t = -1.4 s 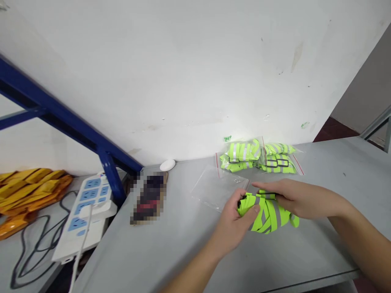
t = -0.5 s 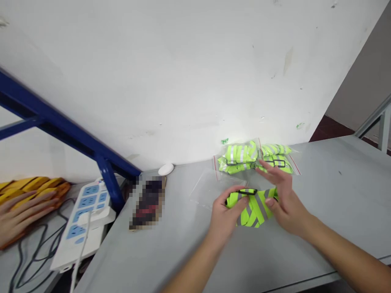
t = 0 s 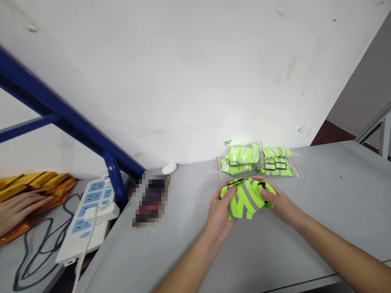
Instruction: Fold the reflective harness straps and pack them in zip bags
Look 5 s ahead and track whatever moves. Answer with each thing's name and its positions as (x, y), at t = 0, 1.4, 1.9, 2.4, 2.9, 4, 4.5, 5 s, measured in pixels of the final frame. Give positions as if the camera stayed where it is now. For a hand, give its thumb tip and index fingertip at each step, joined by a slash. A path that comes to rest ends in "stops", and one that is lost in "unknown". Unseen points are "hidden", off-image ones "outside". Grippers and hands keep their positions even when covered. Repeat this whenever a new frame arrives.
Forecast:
neon reflective harness: (248, 199) (245, 196) (239, 191) (241, 197) (240, 198) (237, 192) (238, 192) (242, 197)
left hand: (236, 185)/(233, 181) (230, 184)/(229, 179) (226, 181)/(224, 176) (232, 189)/(227, 182) (228, 191)/(227, 184) (226, 184)/(221, 176) (229, 186)/(224, 177) (230, 187)/(225, 179)
right hand: (257, 190)/(250, 180) (271, 178)/(271, 184) (265, 182)/(265, 169) (261, 188)/(256, 188) (263, 185)/(263, 178) (263, 188)/(262, 179) (265, 178)/(261, 170) (271, 179)/(266, 182)

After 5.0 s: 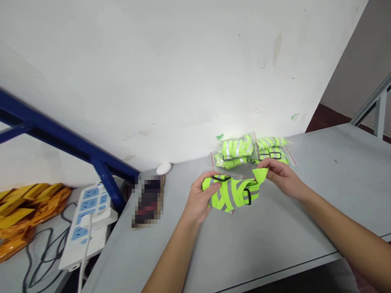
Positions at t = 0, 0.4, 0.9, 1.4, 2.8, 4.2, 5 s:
neon reflective harness: (235, 191) (230, 189) (228, 185) (234, 188) (233, 190) (230, 186) (233, 188)
left hand: (222, 182)/(218, 175) (214, 178)/(213, 171) (216, 181)/(212, 174) (224, 180)/(220, 174) (223, 183)/(221, 176) (220, 182)/(217, 174) (225, 187)/(224, 179)
right hand: (262, 170)/(257, 174) (265, 185)/(262, 192) (261, 169)/(250, 160) (261, 168)/(257, 163) (264, 182)/(250, 179) (254, 178)/(252, 178) (255, 176)/(252, 172)

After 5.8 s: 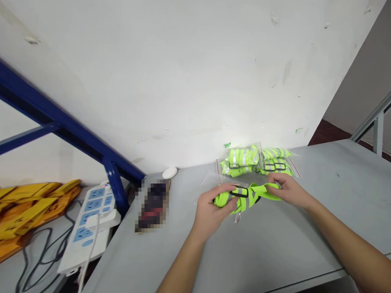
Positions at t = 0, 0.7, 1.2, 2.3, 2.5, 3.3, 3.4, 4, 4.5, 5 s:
neon reflective harness: (244, 197) (239, 192) (241, 189) (240, 191) (237, 197) (242, 212) (244, 215) (241, 214) (240, 208) (239, 204)
left hand: (234, 198)/(235, 190) (229, 191)/(230, 183) (230, 192)/(233, 185) (228, 189)/(224, 181) (228, 187)/(224, 180) (233, 195)/(235, 189) (234, 196)/(237, 191) (228, 195)/(231, 188) (225, 192)/(227, 185) (226, 191)/(226, 184)
right hand: (265, 186)/(275, 190) (268, 184)/(265, 186) (262, 181)/(265, 185) (270, 182)/(265, 177) (269, 198)/(258, 189) (271, 206)/(276, 216) (269, 213)/(282, 213) (276, 202)/(276, 209) (266, 205)/(261, 190) (265, 193)/(261, 183)

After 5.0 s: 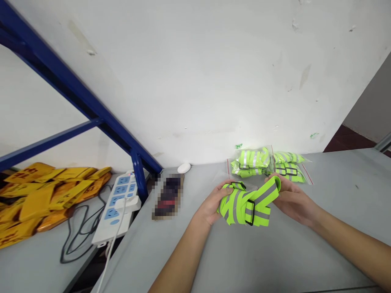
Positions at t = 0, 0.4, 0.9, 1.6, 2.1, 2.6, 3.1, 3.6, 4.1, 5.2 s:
neon reflective harness: (247, 204) (248, 205) (249, 202) (250, 205) (251, 204) (253, 206) (253, 203) (255, 202) (259, 201) (265, 201)
left hand: (236, 190)/(236, 183) (238, 190)/(237, 184) (236, 189)/(234, 183) (237, 189)/(234, 183) (240, 191)/(236, 185) (241, 191)/(237, 184) (249, 192)/(246, 184) (247, 186)/(249, 182) (244, 193)/(247, 180) (243, 196)/(244, 201)
right hand: (274, 196)/(271, 186) (273, 193)/(275, 182) (277, 178)/(273, 177) (285, 189)/(278, 196) (271, 187)/(267, 187) (279, 188)/(282, 197) (254, 219)/(257, 182) (249, 221)/(247, 189) (256, 210)/(253, 198) (269, 203)/(255, 200)

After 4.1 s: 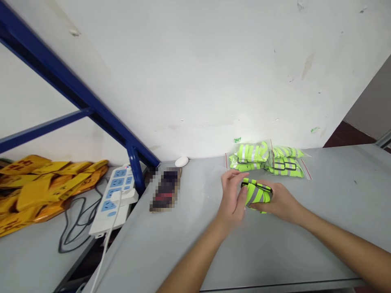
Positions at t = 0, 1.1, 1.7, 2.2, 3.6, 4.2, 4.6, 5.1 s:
neon reflective harness: (257, 195) (263, 196) (261, 184) (261, 191) (255, 183) (254, 191) (251, 185) (255, 183)
clear zip bag: (218, 184) (224, 176) (237, 165) (250, 165) (235, 173) stops
left hand: (241, 186)/(244, 173) (240, 190)/(242, 195) (252, 197)/(250, 206) (249, 188)/(251, 192) (253, 195)/(254, 204) (241, 186)/(240, 193) (243, 188)/(242, 197) (245, 189)/(244, 198)
right hand: (253, 204)/(251, 192) (266, 197)/(252, 194) (270, 188)/(257, 179) (267, 198)/(259, 184) (262, 191)/(251, 176) (263, 214)/(249, 190) (256, 197)/(246, 187) (264, 197)/(252, 188)

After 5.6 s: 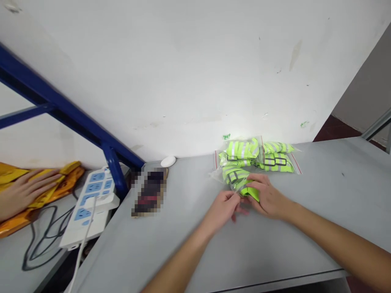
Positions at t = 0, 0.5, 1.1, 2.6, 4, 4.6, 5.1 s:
neon reflective harness: (241, 181) (239, 193) (238, 193) (237, 190) (238, 186) (236, 182) (239, 184)
clear zip bag: (232, 178) (231, 183) (231, 186) (235, 190) (236, 189) (236, 185) (239, 188)
left hand: (240, 201)/(237, 211) (245, 205)/(240, 191) (242, 195)/(236, 189) (232, 210)/(237, 202) (232, 191)/(238, 195) (235, 198)/(235, 200) (236, 204)/(236, 204)
right hand: (249, 197)/(243, 184) (256, 189)/(251, 189) (252, 195)/(257, 200) (251, 210)/(256, 217) (249, 216)/(253, 220) (253, 206)/(259, 213) (249, 206)/(256, 206)

